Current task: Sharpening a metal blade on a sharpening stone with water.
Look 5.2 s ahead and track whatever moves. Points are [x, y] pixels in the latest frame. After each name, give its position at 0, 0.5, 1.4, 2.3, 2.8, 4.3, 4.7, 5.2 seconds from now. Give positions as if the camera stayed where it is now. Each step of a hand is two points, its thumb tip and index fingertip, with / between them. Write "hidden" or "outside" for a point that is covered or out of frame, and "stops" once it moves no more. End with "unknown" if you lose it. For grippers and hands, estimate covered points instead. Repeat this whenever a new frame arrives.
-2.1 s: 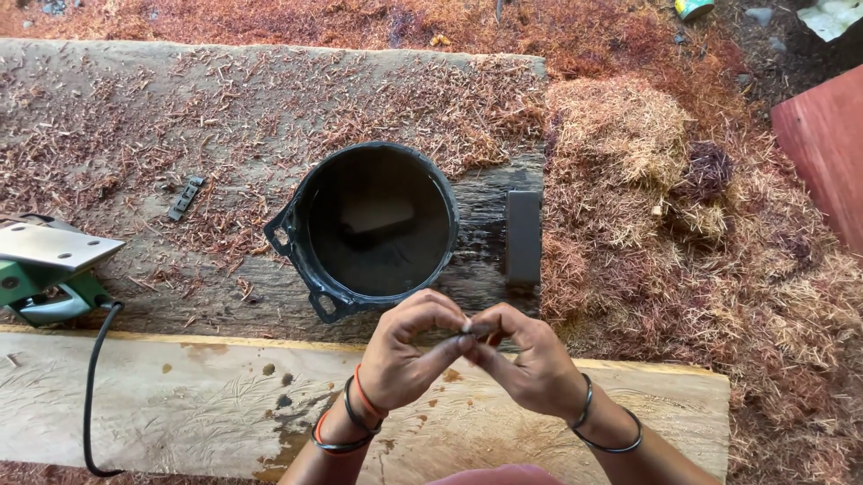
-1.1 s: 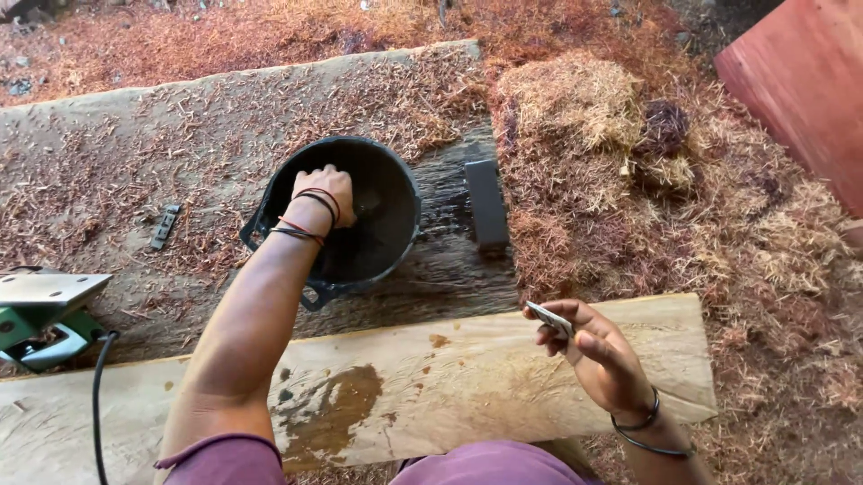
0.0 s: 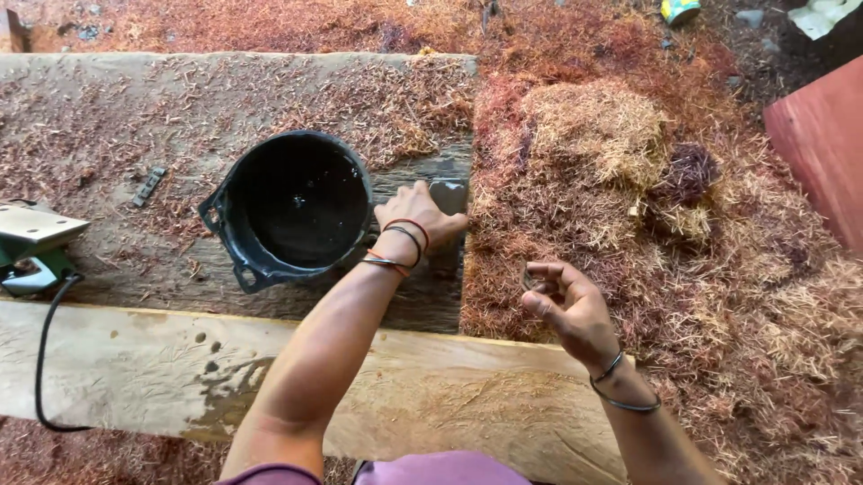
small slotted metal blade: [534, 280] [507, 266] [451, 227] [455, 195] [453, 224] [454, 213] [445, 246] [452, 215]
gray-brown sharpening stone: [446, 209] [446, 216] [418, 211] stops
left hand: [462, 220]/[422, 193] [467, 227]/[421, 205] [340, 209]/[336, 212] [316, 229]/[314, 213] [320, 246]/[325, 221] [317, 251]/[309, 230] stops
right hand: [527, 297]/[528, 269] [498, 291]/[517, 257] [440, 249]/[458, 216] [439, 234]/[461, 210] [438, 244]/[459, 218] [439, 246]/[459, 218] [432, 262]/[452, 234] [436, 242]/[460, 217]

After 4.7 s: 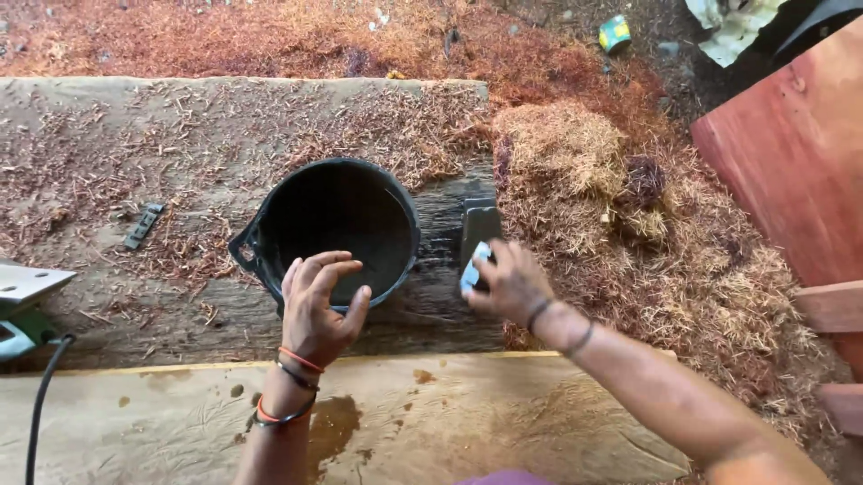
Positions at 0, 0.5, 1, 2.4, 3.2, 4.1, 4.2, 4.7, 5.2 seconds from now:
small slotted metal blade: [475, 268] [478, 237] [482, 262] [498, 233] [487, 235] [479, 245] [478, 243] [480, 249] [481, 261]
left hand: [364, 289]/[355, 267] [367, 289]/[359, 265] [362, 291]/[352, 267] [229, 314]/[221, 309] [232, 318]/[220, 314] [244, 318]/[218, 307] [244, 317]/[219, 306] [246, 313]/[221, 304] [249, 311]/[224, 300]
right hand: [464, 286]/[479, 255] [465, 265]/[485, 239] [472, 281]/[486, 250] [489, 257]/[508, 234] [474, 265]/[491, 238] [469, 270]/[486, 248] [470, 270]/[486, 245] [469, 274]/[485, 246] [473, 282]/[489, 256]

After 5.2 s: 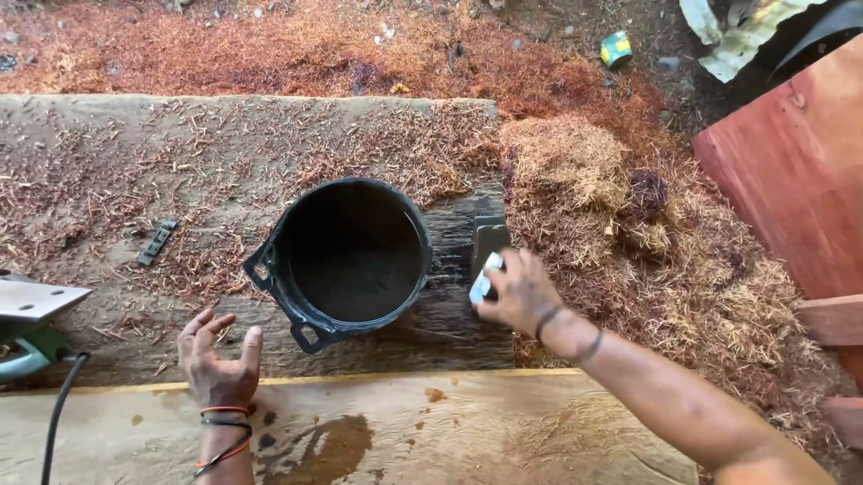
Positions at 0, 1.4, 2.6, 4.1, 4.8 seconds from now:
small slotted metal blade: [485, 278] [506, 244] [494, 276] [483, 295] [496, 258]
right hand: [478, 299]/[494, 272] [493, 268]/[512, 245] [484, 292]/[501, 267] [474, 308]/[491, 278] [486, 279]/[504, 259]

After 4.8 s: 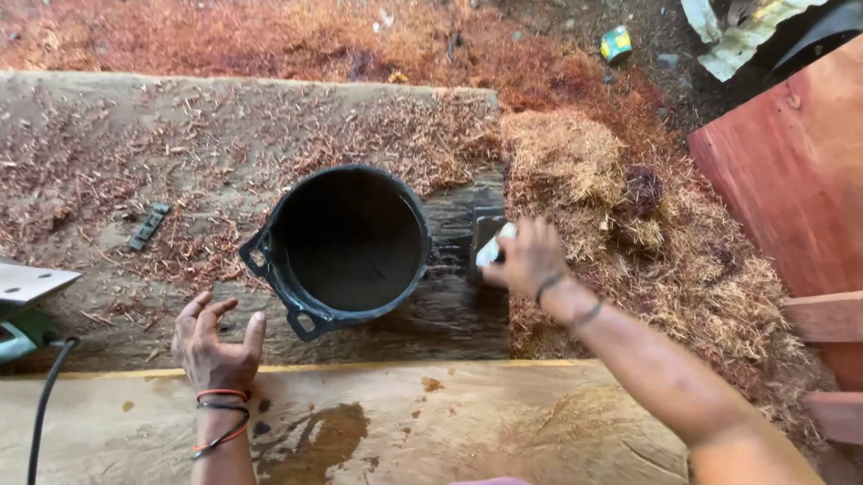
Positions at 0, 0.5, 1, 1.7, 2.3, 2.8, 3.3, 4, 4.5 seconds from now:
small slotted metal blade: [495, 245] [500, 249] [503, 236] [505, 235] [509, 237] [499, 255] [488, 245] [483, 248] [485, 262]
right hand: [484, 266]/[502, 246] [489, 273]/[510, 251] [489, 260]/[508, 237] [493, 249]/[518, 234] [497, 254]/[520, 237] [489, 275]/[512, 255] [476, 270]/[494, 248] [473, 274]/[492, 252] [475, 281]/[491, 256]

